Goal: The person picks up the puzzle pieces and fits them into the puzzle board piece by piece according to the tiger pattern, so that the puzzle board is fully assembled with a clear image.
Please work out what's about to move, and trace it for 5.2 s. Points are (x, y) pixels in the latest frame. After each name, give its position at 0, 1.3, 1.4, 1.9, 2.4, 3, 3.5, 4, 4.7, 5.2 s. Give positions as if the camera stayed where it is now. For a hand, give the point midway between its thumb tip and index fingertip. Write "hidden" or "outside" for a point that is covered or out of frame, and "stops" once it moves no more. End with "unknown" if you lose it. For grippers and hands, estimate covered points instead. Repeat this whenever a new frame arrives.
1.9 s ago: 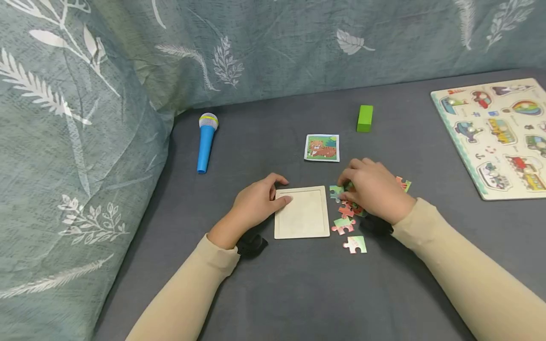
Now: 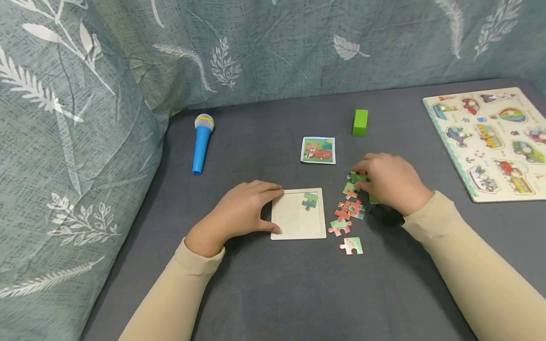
green edge puzzle piece with orange patch: (357, 177) (313, 192) (310, 195) (307, 216) (308, 202) (311, 209) (309, 211) (311, 210) (309, 191) (299, 205)
right hand: (338, 181) (306, 195) (302, 199) (298, 213) (300, 207) (303, 210) (300, 207) (299, 208) (301, 189) (297, 205)

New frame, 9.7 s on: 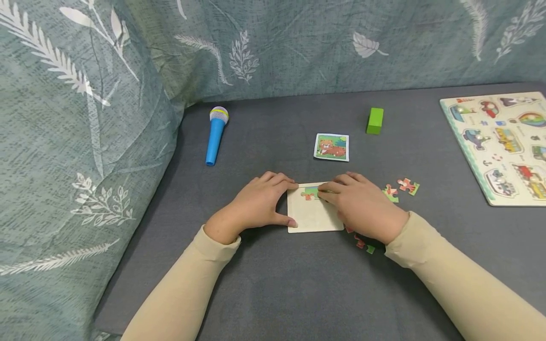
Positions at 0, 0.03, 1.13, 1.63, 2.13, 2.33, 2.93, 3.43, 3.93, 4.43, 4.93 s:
red-orange tiger body puzzle piece: hidden hidden (366, 203) (365, 202) (364, 183) (352, 183) (332, 178) (322, 190) (326, 199) (324, 206) (326, 204)
right hand: (319, 199) (319, 198) (352, 204) (350, 209) (345, 188) (337, 188) (318, 186) (312, 188) (310, 195) (311, 204) (313, 203)

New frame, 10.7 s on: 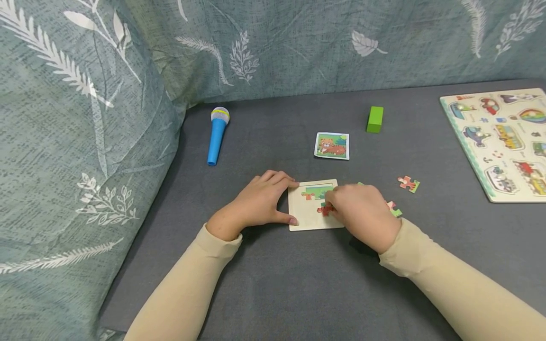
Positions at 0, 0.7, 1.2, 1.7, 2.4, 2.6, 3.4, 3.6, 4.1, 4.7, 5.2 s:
tiger face puzzle piece with yellow-green edge: (409, 184) (409, 184) (409, 184) (409, 184) (393, 188) (356, 191) (319, 209) (320, 208) (311, 213) (302, 213) (301, 209)
right hand: (322, 210) (319, 206) (326, 207) (375, 172) (364, 184) (340, 188) (315, 203) (315, 203) (307, 207) (303, 219) (299, 217)

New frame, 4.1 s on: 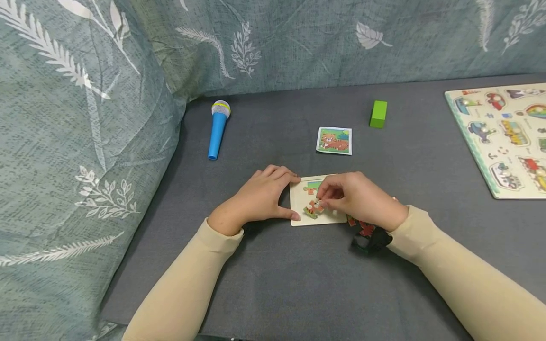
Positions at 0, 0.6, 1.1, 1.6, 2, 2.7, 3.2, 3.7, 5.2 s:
tiger face puzzle piece with yellow-green edge: (313, 209) (304, 209) (303, 205) (303, 199) stops
green and orange corner puzzle piece: (365, 185) (365, 185) (365, 185) (365, 185) (362, 187) (349, 178) (348, 185) (351, 191) (330, 201)
right hand: (309, 203) (304, 215) (300, 213) (303, 202) (345, 188) (334, 184) (328, 187) (326, 193) (318, 193)

